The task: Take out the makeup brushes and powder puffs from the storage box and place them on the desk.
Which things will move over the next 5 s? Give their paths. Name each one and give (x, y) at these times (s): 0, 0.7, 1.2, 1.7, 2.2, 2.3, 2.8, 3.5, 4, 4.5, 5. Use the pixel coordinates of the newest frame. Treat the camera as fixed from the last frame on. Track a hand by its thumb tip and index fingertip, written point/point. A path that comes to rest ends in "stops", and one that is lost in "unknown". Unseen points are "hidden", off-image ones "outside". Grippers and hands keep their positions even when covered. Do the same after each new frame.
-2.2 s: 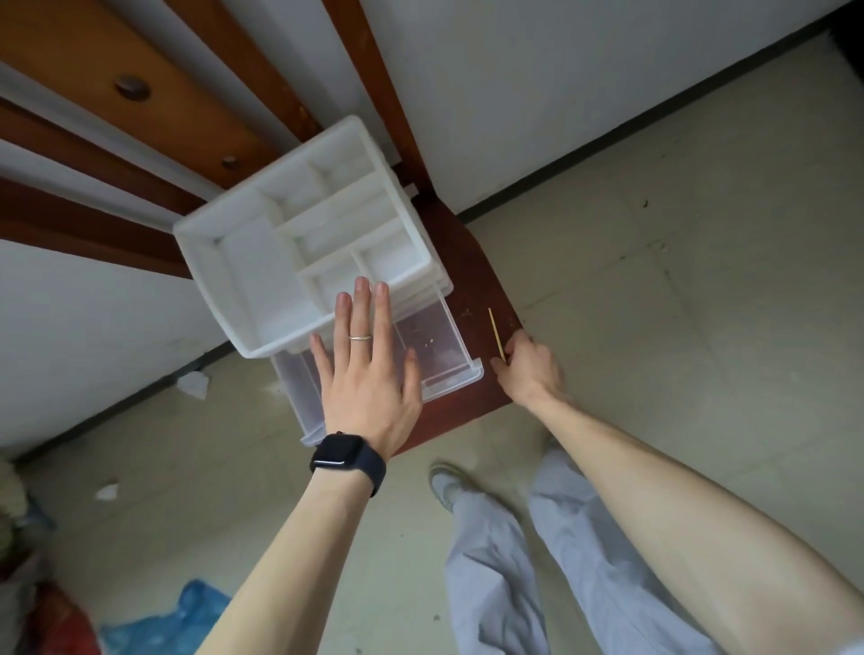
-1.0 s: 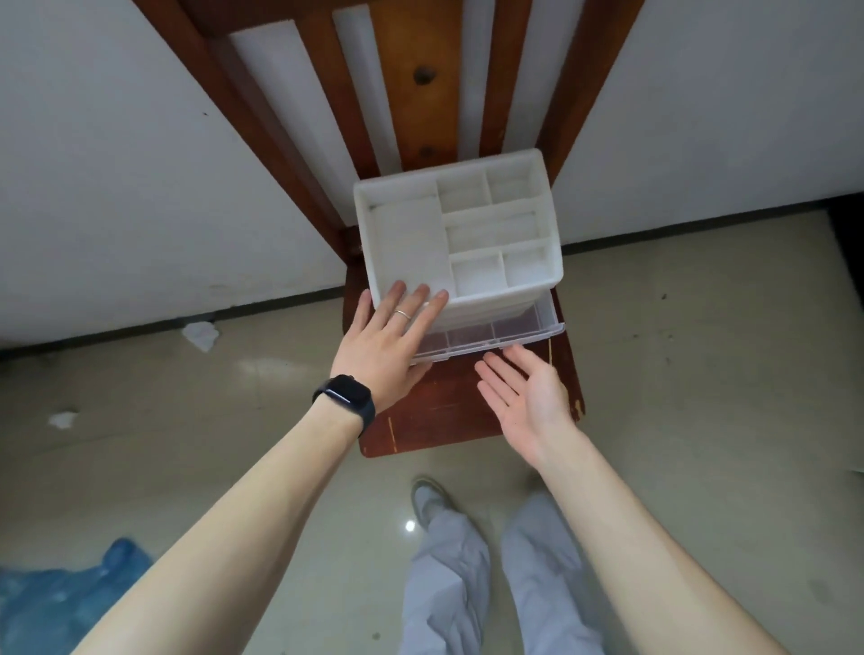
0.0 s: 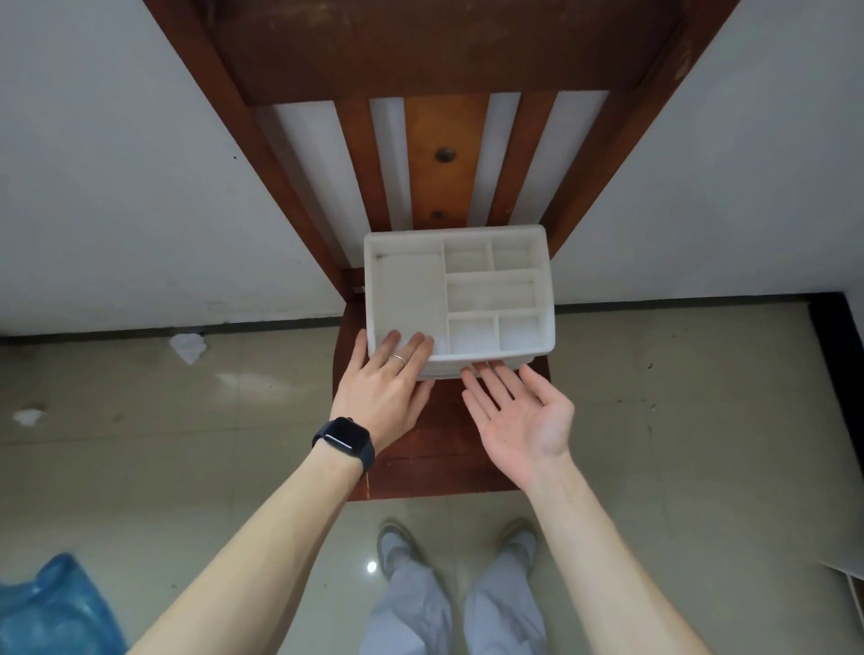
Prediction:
thin yellow makeup brush: hidden (524, 424) (533, 461) (820, 520) hidden hidden hidden hidden hidden hidden hidden
left hand: (427, 375)/(420, 338) (434, 369)/(420, 330) (435, 377)/(420, 324) (389, 411)/(352, 309) unknown
right hand: (512, 369)/(482, 362) (527, 442)/(536, 434) (528, 455)/(531, 465) (765, 466)/(755, 480) unknown

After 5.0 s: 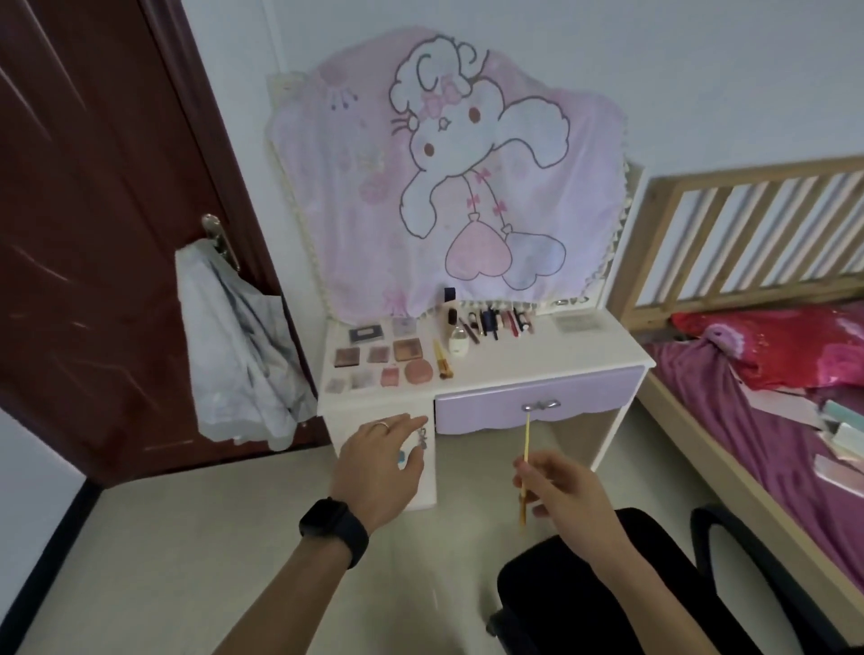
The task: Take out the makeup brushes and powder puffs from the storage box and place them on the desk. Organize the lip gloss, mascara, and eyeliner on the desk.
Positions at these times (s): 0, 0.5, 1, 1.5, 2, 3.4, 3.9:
thin yellow makeup brush: (525, 467) (518, 361) (526, 317) (560, 306) (557, 322) (536, 319) (537, 314)
left hand: (417, 447)/(423, 416) (453, 353)/(460, 338) (493, 320)/(503, 312) (531, 316)/(532, 310) (522, 326)/(510, 314) (506, 337)/(494, 324) (502, 337)/(487, 324)
right hand: (521, 466)/(517, 472) (518, 378)/(512, 371) (527, 334)/(524, 329) (559, 321)/(556, 319) (551, 325)/(548, 325) (531, 335)/(528, 326) (536, 333)/(530, 323)

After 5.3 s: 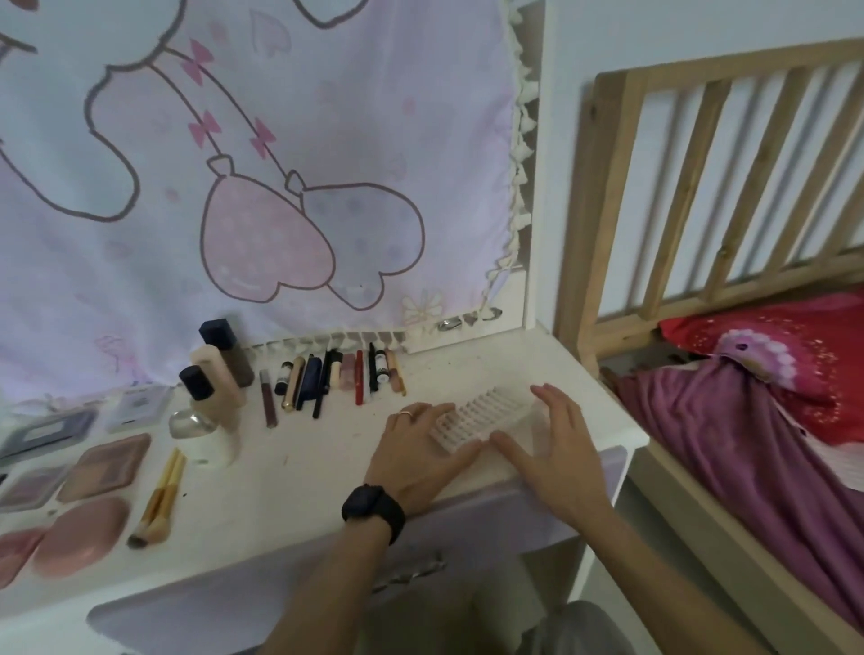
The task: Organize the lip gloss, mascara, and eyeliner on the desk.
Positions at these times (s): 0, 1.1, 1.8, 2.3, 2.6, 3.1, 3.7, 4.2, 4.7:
clear false eyelash case: (483, 419) (477, 388) (461, 401) (459, 401) (464, 414) (518, 419) (514, 401) (507, 382) (503, 375)
left hand: (478, 444)/(457, 405) (425, 403)/(437, 392) (400, 385)/(423, 382) (395, 404)/(399, 394) (395, 385)/(404, 381) (460, 372)/(461, 366) (459, 369)/(457, 362) (458, 350)/(454, 346) (457, 345)/(454, 346)
right hand: (497, 431)/(528, 386) (456, 393)/(477, 354) (476, 401)/(487, 356) (489, 400)/(510, 356) (517, 396)/(518, 387) (578, 414)/(580, 399) (561, 411)/(579, 388) (548, 387)/(566, 366) (543, 379)/(562, 359)

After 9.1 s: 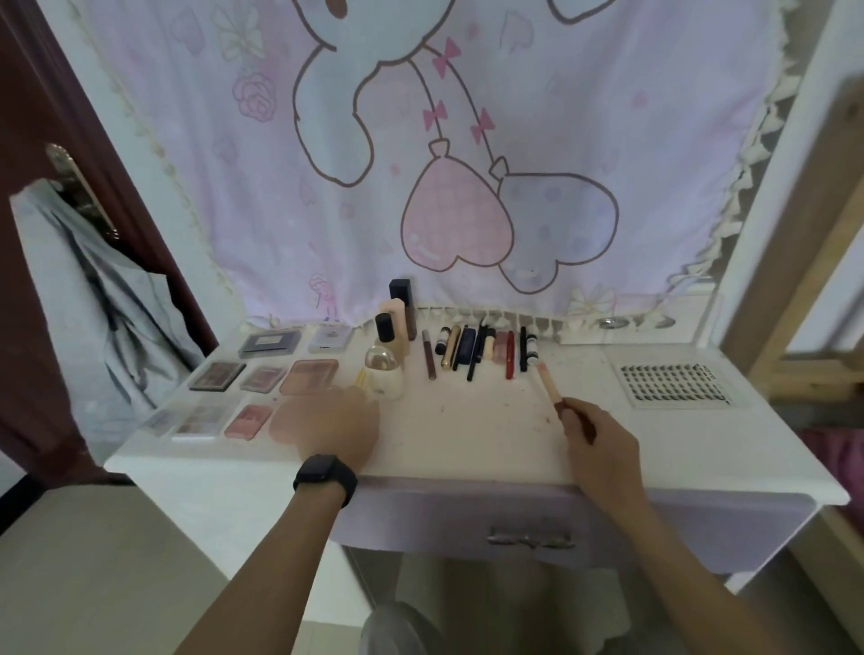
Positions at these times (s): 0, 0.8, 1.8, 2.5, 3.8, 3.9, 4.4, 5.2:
peach lip gloss tube: (548, 382) (545, 401) (534, 406) (521, 396) (523, 396) (523, 397) (521, 396) (517, 394)
lip gloss cap with applicator wand: (563, 411) (581, 397) (569, 407) (559, 396) (569, 396) (569, 397) (577, 395) (581, 391)
left hand: (370, 400)/(357, 398) (556, 402)/(553, 392) (535, 392)/(536, 410) (520, 387)/(524, 390) (514, 384)/(520, 392) (514, 384)/(520, 392) (509, 382)/(519, 393) (506, 377)/(515, 393)
right hand: (569, 412)/(561, 402) (591, 374)/(574, 400) (572, 396)/(568, 410) (577, 379)/(566, 401) (584, 377)/(577, 392) (582, 387)/(579, 392) (592, 390)/(583, 392) (598, 392)/(591, 387)

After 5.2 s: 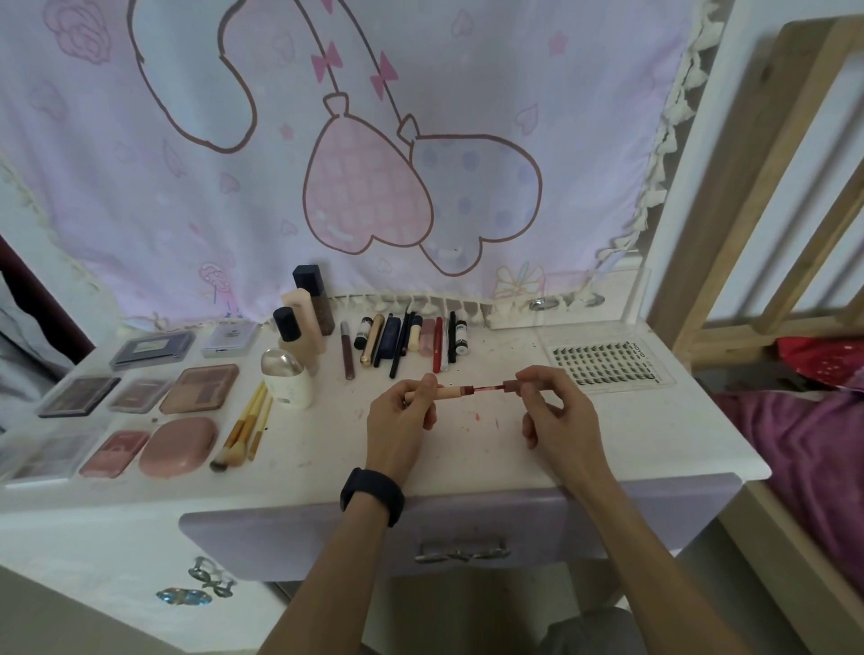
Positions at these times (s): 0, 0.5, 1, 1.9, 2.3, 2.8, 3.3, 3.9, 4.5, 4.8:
peach lip gloss tube: (440, 393) (434, 389) (426, 374) (532, 417) (537, 422) (551, 425) (556, 426) (557, 427) (550, 420) (550, 420)
lip gloss cap with applicator wand: (509, 386) (513, 382) (530, 360) (600, 416) (575, 428) (575, 432) (581, 435) (584, 438) (570, 430) (570, 430)
left hand: (428, 374)/(440, 391) (419, 372)/(434, 391) (411, 371)/(426, 371) (539, 415)/(531, 442) (546, 409)/(533, 442) (557, 405)/(550, 438) (567, 407)/(553, 427) (560, 418)/(558, 441) (412, 418)/(403, 393) (400, 425)/(386, 392)
right hand: (528, 384)/(520, 379) (533, 382)/(524, 376) (546, 374)/(541, 367) (604, 429)/(599, 420) (569, 432)/(573, 424) (572, 450)/(574, 436) (576, 454)/(580, 440) (579, 453)/(581, 437) (541, 473)/(534, 447) (464, 430)/(454, 413)

